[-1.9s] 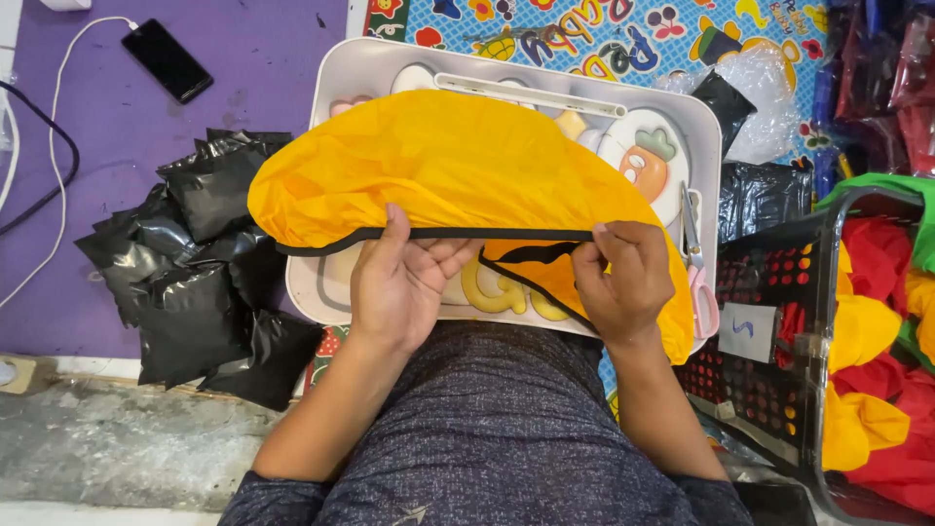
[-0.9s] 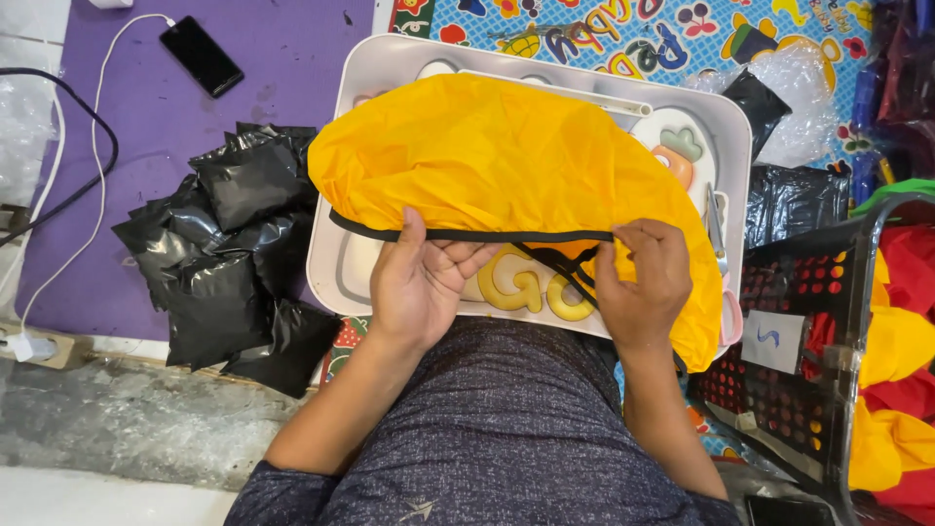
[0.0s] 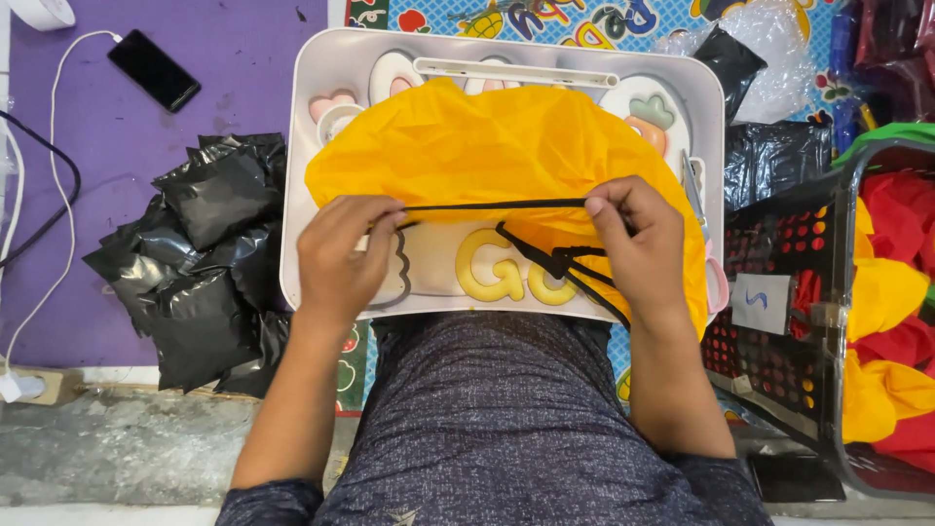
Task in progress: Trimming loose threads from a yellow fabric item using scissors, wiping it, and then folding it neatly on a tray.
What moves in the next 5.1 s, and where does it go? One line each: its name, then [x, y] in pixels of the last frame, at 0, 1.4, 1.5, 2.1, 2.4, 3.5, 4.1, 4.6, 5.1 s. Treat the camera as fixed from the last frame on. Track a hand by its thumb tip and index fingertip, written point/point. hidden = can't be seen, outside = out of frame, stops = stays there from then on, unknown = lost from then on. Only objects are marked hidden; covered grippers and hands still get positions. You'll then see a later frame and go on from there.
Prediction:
yellow fabric cover with black trim: [508, 164] [507, 176] [510, 176] [539, 188] [541, 188] [546, 177] [541, 169] [551, 218] [555, 217]
left hand: [396, 207]/[404, 205] [352, 178]/[340, 179] [374, 183]/[352, 186] [433, 217]/[441, 213] [466, 220]/[463, 209] [486, 229]/[482, 208] [491, 214]/[493, 209] [476, 205]/[475, 205] [461, 201]/[457, 189]
right hand: [599, 201]/[590, 202] [616, 198]/[619, 203] [575, 207]/[599, 189] [526, 206]/[517, 214] [492, 233]/[501, 226] [536, 204]/[524, 212] [532, 204]/[526, 198] [710, 186]/[707, 183] [713, 265]/[718, 255]

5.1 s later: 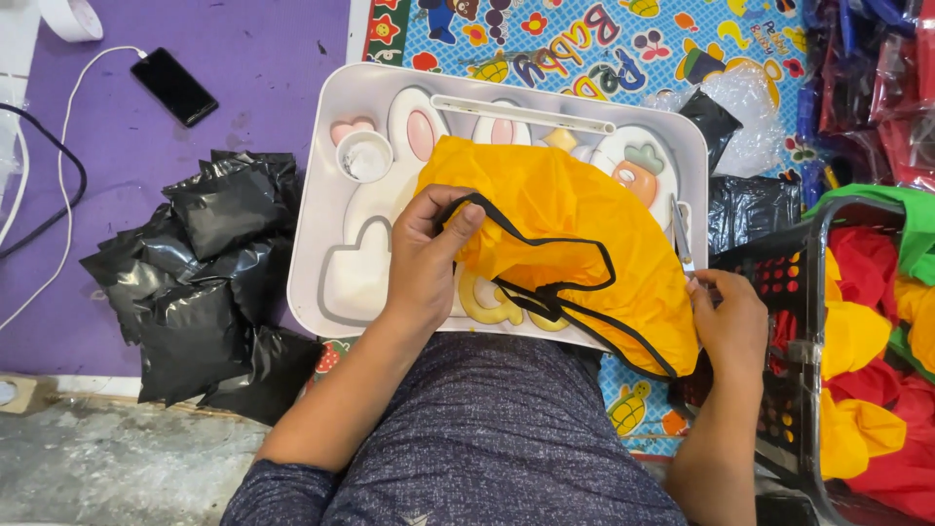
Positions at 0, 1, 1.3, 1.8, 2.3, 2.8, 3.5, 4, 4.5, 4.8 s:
pink-handled scissors: [687, 260] [687, 260] [684, 245] [676, 237] [734, 220] [598, 307] [454, 329] [451, 325] [433, 320] [415, 320]
left hand: [478, 214]/[474, 203] [462, 221]/[452, 202] [410, 202]/[400, 188] [453, 230]/[443, 213] [439, 224]/[426, 205] [445, 225]/[431, 205] [453, 232]/[441, 215] [452, 240]/[446, 222] [453, 251]/[454, 233] [448, 252]/[451, 232]
right hand: [695, 289]/[700, 281] [705, 317]/[705, 303] [696, 296]/[705, 276] [707, 287]/[718, 273] [754, 281]/[776, 254] [640, 343]/[667, 294] [553, 377]/[551, 346] [539, 373]/[543, 340] [555, 351]/[560, 320] [563, 335]/[571, 313]

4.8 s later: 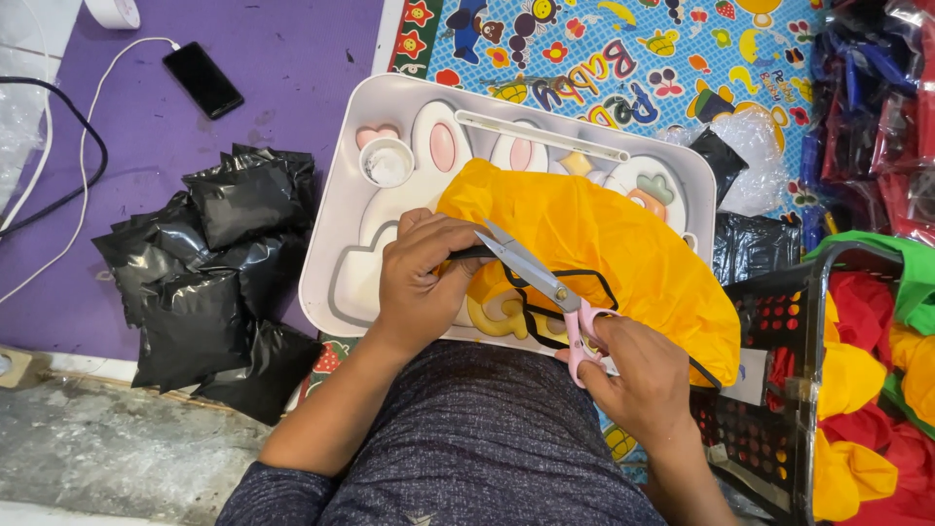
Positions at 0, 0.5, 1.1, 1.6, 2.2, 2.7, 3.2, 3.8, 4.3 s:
pink-handled scissors: [565, 300] [598, 287] [552, 317] [550, 320] [570, 313] [553, 316] [568, 312] [586, 308] [647, 268]
left hand: [483, 261]/[491, 241] [486, 252]/[489, 236] [485, 246]/[477, 227] [480, 251]/[474, 228] [477, 241]/[470, 221] [478, 244]/[472, 229] [482, 252]/[482, 233] [462, 260]/[484, 244] [497, 259]/[495, 232]
right hand: [583, 351]/[593, 330] [584, 349]/[590, 334] [543, 385]/[566, 353] [568, 392]/[565, 366] [560, 386]/[583, 361] [567, 385]/[570, 357] [564, 381]/[583, 350] [617, 383]/[622, 346] [611, 342]/[625, 313]

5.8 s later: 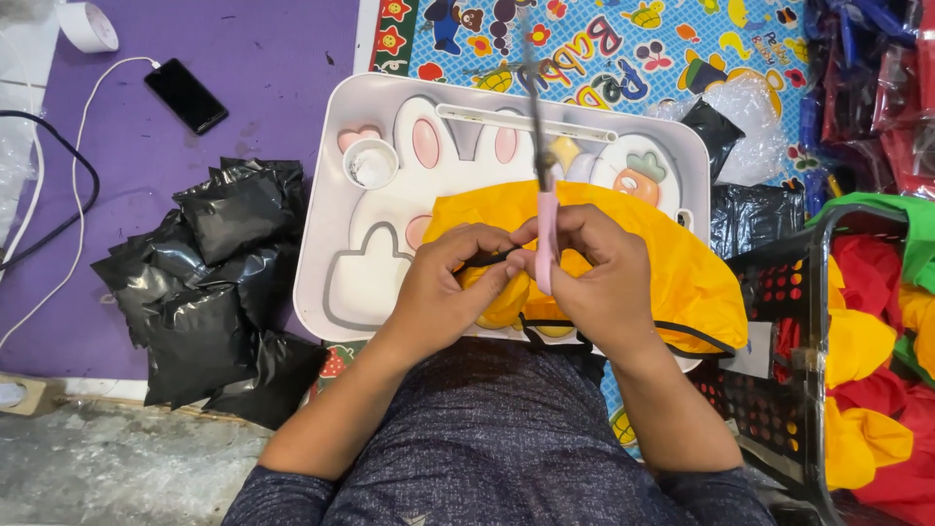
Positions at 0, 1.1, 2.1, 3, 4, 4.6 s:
yellow fabric cover with black trim: [614, 241] [557, 259] [564, 255] [607, 253] [599, 261] [588, 260]
pink-handled scissors: [545, 172] [587, 254] [579, 294] [553, 191] [552, 204] [557, 268]
left hand: [515, 271]/[519, 259] [482, 244]/[491, 243] [472, 261]/[491, 252] [485, 270]/[502, 261] [463, 225]/[463, 192] [466, 214]/[451, 181]
right hand: [512, 254]/[528, 236] [572, 321]/[585, 298] [611, 352]/[612, 320] [510, 281]/[527, 256] [498, 250]/[519, 239] [568, 324]/[580, 302]

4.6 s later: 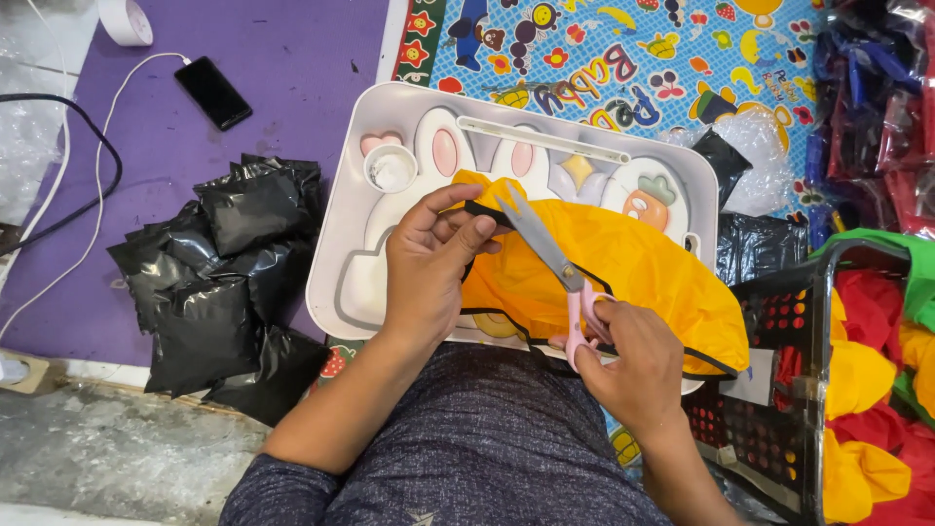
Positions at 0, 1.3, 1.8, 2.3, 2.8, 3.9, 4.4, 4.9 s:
yellow fabric cover with black trim: [606, 270] [585, 278] [594, 273] [584, 270] [576, 279] [583, 269] [582, 268] [570, 273]
pink-handled scissors: [571, 279] [615, 281] [590, 290] [596, 286] [617, 284] [596, 289] [597, 287] [636, 281]
left hand: [492, 219]/[479, 187] [484, 237]/[481, 199] [485, 241]/[490, 206] [483, 244]/[493, 211] [481, 237]/[490, 203] [484, 244]/[486, 205] [480, 244]/[485, 204] [486, 239]/[470, 195]
right hand: [579, 334]/[592, 313] [609, 337]/[631, 321] [605, 337]/[619, 315] [614, 328]/[632, 312] [613, 337]/[639, 320] [622, 344]/[632, 322] [625, 336]/[633, 315] [636, 347]/[651, 322]

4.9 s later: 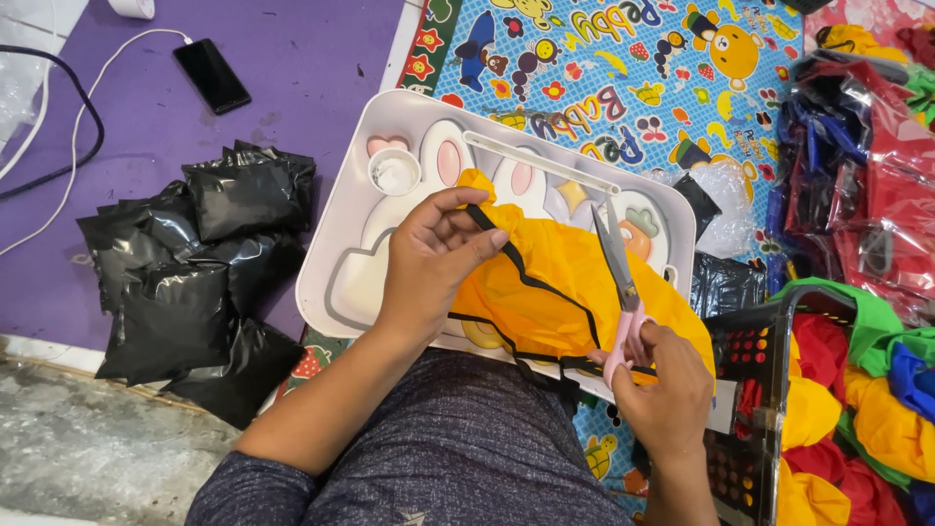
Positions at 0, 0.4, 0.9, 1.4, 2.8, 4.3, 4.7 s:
yellow fabric cover with black trim: [577, 281] [574, 287] [588, 284] [584, 283] [555, 250] [565, 249] [568, 248]
pink-handled scissors: [628, 297] [597, 309] [583, 312] [583, 308] [667, 255] [579, 211] [666, 188]
left hand: [500, 241]/[486, 197] [489, 236]/[476, 185] [487, 237]/[475, 184] [488, 239]/[476, 187] [488, 212]/[490, 187] [533, 267]/[537, 276] [534, 267]/[548, 261]
right hand: [624, 360]/[640, 336] [584, 367]/[615, 343] [594, 357]/[607, 341] [599, 348]/[606, 333] [599, 277]/[621, 273] [555, 273]/[572, 255] [593, 249]/[613, 240]

